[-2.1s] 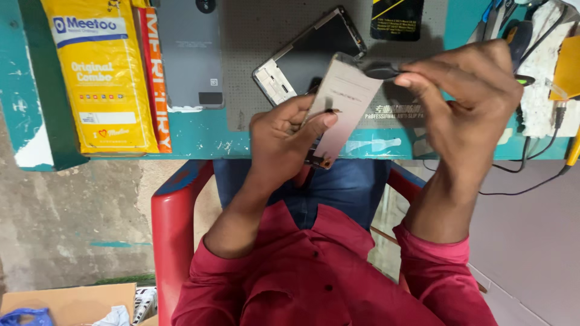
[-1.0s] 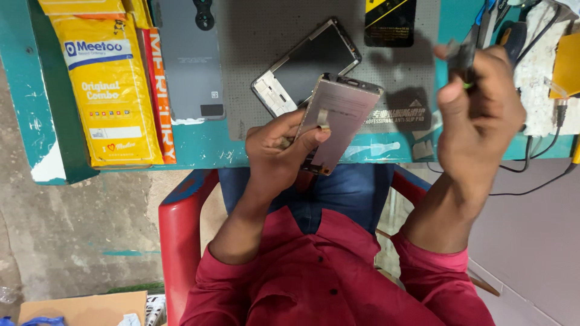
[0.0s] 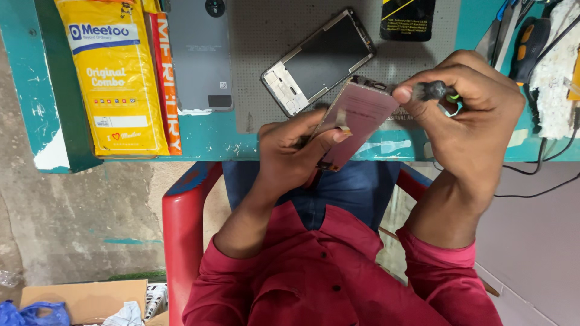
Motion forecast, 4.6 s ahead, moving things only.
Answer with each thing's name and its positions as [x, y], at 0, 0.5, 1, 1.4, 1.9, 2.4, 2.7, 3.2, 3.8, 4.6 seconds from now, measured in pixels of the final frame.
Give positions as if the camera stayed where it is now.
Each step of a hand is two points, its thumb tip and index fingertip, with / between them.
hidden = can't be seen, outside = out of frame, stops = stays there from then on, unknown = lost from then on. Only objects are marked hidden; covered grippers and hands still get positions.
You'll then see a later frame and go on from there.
silver-backed phone display panel: [356, 122] [358, 123] [358, 122] [356, 122] [358, 120] [354, 125] [354, 122] [351, 114] [353, 111] [338, 99]
green and black toothbrush: [451, 95] [431, 87] [420, 75] [419, 78] [417, 91] [415, 104] [458, 113] [433, 125] [427, 134] [408, 141]
left hand: [339, 134]/[339, 110] [344, 136]/[341, 112] [344, 136]/[344, 111] [344, 134]/[343, 110] [339, 132]/[339, 107] [346, 134]/[343, 107] [342, 134]/[342, 109] [338, 123]/[334, 97] [345, 116]/[344, 97] [324, 109]/[323, 86]
right hand: [396, 93]/[410, 82] [380, 94]/[389, 80] [358, 87]/[389, 82] [369, 82]/[390, 77] [427, 77]/[428, 48] [370, 101]/[388, 88] [410, 105]/[427, 94] [388, 119]/[399, 105] [380, 114]/[388, 108] [360, 156]/[364, 144]

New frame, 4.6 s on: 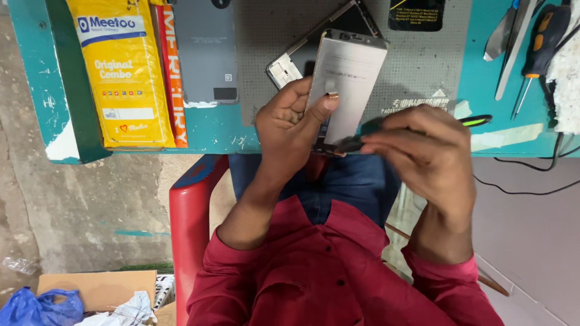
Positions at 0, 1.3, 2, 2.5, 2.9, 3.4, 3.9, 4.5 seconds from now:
silver-backed phone display panel: [345, 91] [333, 88] [341, 92] [348, 76] [349, 90] [360, 83] [365, 78] [305, 53]
green and black toothbrush: [417, 132] [419, 123] [420, 46] [403, 82] [417, 70] [441, 75] outside [541, 76]
left hand: [331, 100]/[330, 78] [320, 90]/[319, 71] [319, 82]/[333, 83] [329, 85]/[338, 85] [330, 84]/[342, 86] [346, 114]/[338, 78] [337, 104]/[330, 76] [303, 96]/[285, 69]
right hand: [367, 149]/[371, 136] [367, 133]/[372, 125] [375, 96]/[369, 83] [343, 130]/[328, 130] [334, 103]/[342, 93] [381, 79]/[376, 80] [487, 7]/outside [423, 62]/[426, 52]

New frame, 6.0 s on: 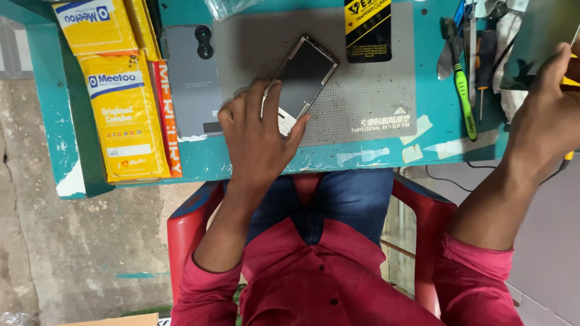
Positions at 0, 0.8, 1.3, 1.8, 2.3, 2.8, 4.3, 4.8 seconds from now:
silver-backed phone display panel: [540, 41] [523, 39] [327, 42] [100, 47] stops
black phone chassis: [302, 83] [299, 82] [301, 81] [303, 80] [334, 86] [338, 94] [300, 116] [300, 115]
left hand: [306, 118]/[275, 84] [306, 118]/[273, 88] [309, 127]/[278, 93] [308, 123]/[272, 88] [330, 123]/[281, 95] [324, 186]/[277, 61] [324, 178]/[298, 76] [325, 173]/[298, 72]
right hand: [559, 64]/[561, 49] [543, 68]/[528, 60] unknown

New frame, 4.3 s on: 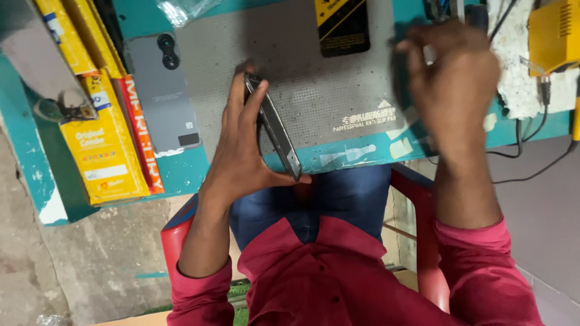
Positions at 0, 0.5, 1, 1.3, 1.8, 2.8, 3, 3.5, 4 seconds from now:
black phone chassis: [274, 125] [271, 125] [265, 113] stops
slim metal scraping tool: hidden hidden [433, 58] [347, 78] [389, 99] [326, 168] [319, 170] [316, 166] [297, 118]
left hand: [308, 185]/[263, 85] [306, 181]/[259, 84] [300, 171]/[256, 76] [301, 170]/[251, 74] [300, 171]/[250, 75] [298, 167]/[250, 78] [299, 164]/[250, 81] [296, 164]/[250, 79] [296, 167]/[253, 76]
right hand: [411, 50]/[410, 38] [470, 35]/[472, 25] [464, 60]/[461, 40] [383, 81]/[350, 69] [400, 81]/[404, 61] [321, 162]/[321, 146] [312, 164]/[313, 152] [310, 161]/[308, 147] [286, 106]/[283, 93]

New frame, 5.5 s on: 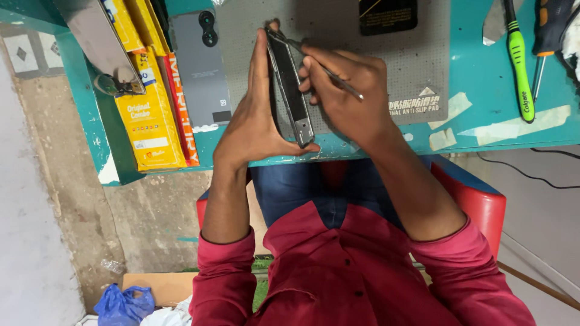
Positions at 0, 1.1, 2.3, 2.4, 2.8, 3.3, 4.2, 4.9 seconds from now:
black phone chassis: [289, 86] [287, 86] [287, 85] [290, 85] [283, 60] [282, 61] [290, 82] [278, 86]
slim metal scraping tool: [322, 69] [348, 92] [365, 157] [364, 153] [360, 116] [360, 110] [368, 126] [371, 123]
left hand: [322, 151]/[254, 27] [315, 152]/[249, 37] [317, 151]/[257, 45] [317, 151]/[259, 45] [303, 120]/[264, 27] [297, 121]/[256, 26] [300, 128]/[272, 49] [294, 146]/[231, 49]
right hand: [306, 61]/[300, 48] [321, 85]/[315, 79] [341, 152]/[335, 139] [342, 148]/[335, 133] [335, 113]/[330, 109] [335, 105]/[328, 107] [342, 121]/[336, 114] [350, 121]/[341, 113]

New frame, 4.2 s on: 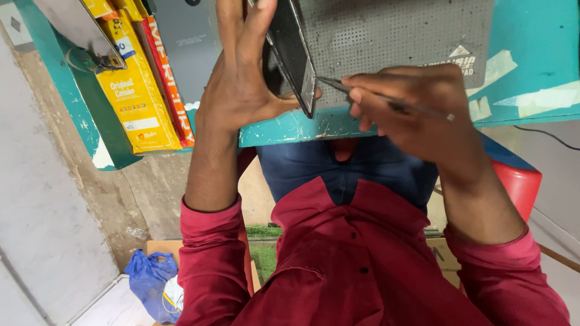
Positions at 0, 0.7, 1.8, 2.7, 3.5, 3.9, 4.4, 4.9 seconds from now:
black phone chassis: [290, 47] [273, 54] [264, 49] [265, 53] [263, 52] [260, 56] stops
slim metal scraping tool: [385, 98] [388, 94] [360, 105] [354, 127] [342, 85] [346, 113] [343, 83] [353, 80]
left hand: [306, 101]/[262, 7] [299, 123]/[209, 12] [304, 98]/[241, 69] [305, 101]/[248, 74] [302, 101]/[239, 70] [301, 103]/[238, 74] stops
right hand: [352, 93]/[345, 86] [362, 93]/[351, 83] [336, 95]/[332, 78] [330, 116]/[329, 97] [325, 70]/[322, 47] [326, 102]/[323, 79] [319, 66]/[320, 44] [327, 66]/[322, 54]

